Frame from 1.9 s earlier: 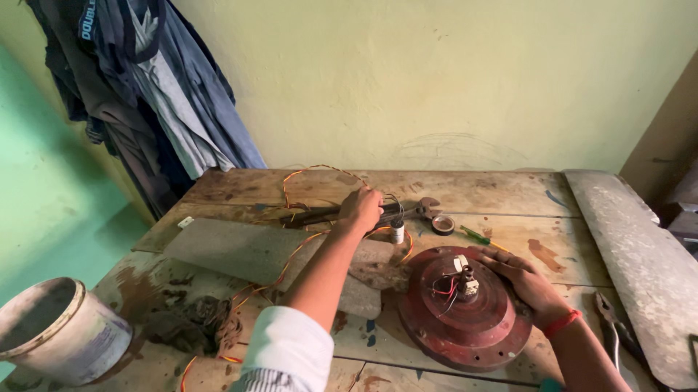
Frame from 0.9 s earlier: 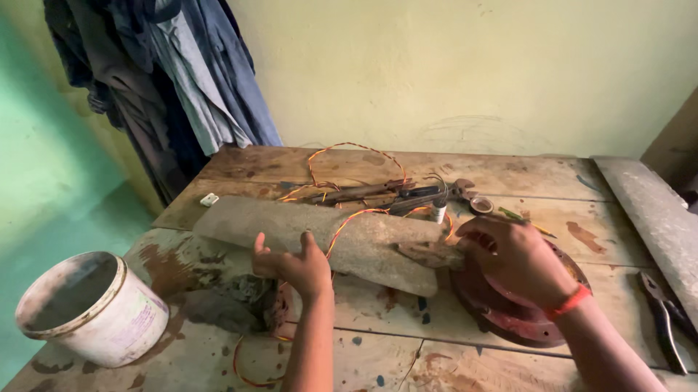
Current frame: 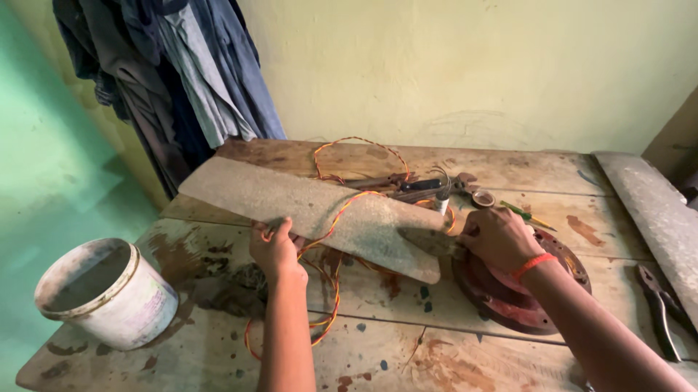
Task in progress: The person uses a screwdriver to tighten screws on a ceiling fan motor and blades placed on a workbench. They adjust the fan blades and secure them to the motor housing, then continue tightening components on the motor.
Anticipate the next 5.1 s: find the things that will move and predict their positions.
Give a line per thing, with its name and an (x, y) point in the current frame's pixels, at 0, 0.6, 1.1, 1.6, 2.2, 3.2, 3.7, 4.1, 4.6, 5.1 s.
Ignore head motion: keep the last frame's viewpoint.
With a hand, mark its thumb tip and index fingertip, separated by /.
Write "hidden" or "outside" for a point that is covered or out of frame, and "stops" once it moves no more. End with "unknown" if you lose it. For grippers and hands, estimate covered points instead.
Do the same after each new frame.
right hand: (459, 238)/(469, 234) (458, 239)/(462, 235) (459, 239)/(466, 237) (457, 239)/(464, 239) (465, 237)/(458, 232) stops

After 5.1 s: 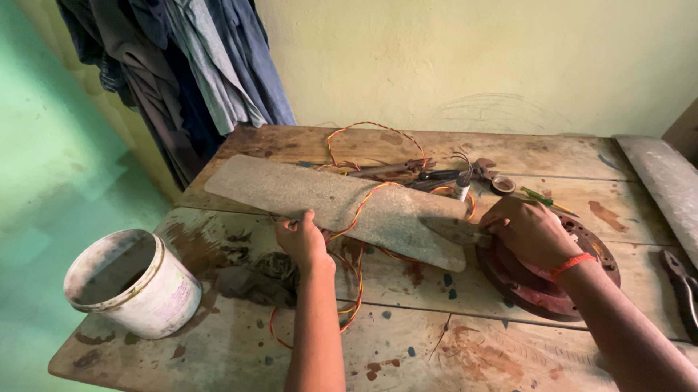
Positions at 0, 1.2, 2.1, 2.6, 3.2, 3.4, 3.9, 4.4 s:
dusty grey fan blade: (344, 208) (345, 207) (344, 208) (345, 207) (343, 207) (343, 208) (345, 206) (359, 210)
left hand: (308, 210)/(299, 213) (309, 211)/(298, 215) (310, 212)/(298, 214) (309, 212)/(296, 213) (309, 213)/(294, 215) (310, 213)/(295, 214) (315, 211)/(303, 212) (290, 214)/(298, 200)
right hand: (496, 226)/(486, 223) (496, 223)/(487, 223) (488, 228)/(489, 218) (496, 224)/(483, 224) (492, 230)/(485, 221) (492, 228)/(488, 225) (406, 223)/(410, 217) (266, 213)/(264, 209)

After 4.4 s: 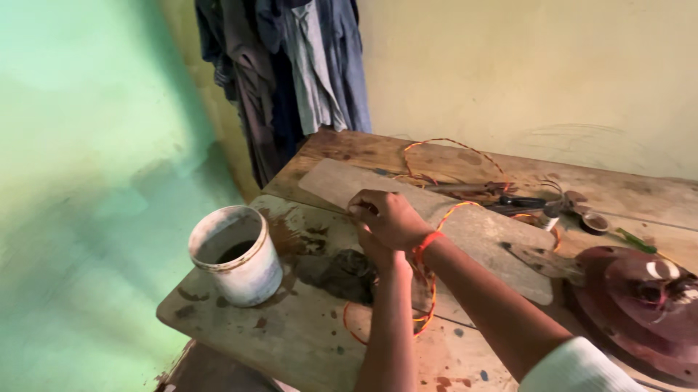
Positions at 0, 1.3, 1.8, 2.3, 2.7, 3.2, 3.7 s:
dusty grey fan blade: (434, 223) (434, 217) (417, 222) stops
left hand: (367, 216)/(375, 205) (386, 215)/(371, 216) (385, 219)/(372, 215) (400, 219)/(370, 210) stops
right hand: (357, 211)/(354, 207) (373, 208)/(371, 199) (567, 257)/(561, 252) (575, 277)/(566, 268) (569, 281)/(569, 271) (576, 281)/(569, 269) (580, 283)/(571, 272)

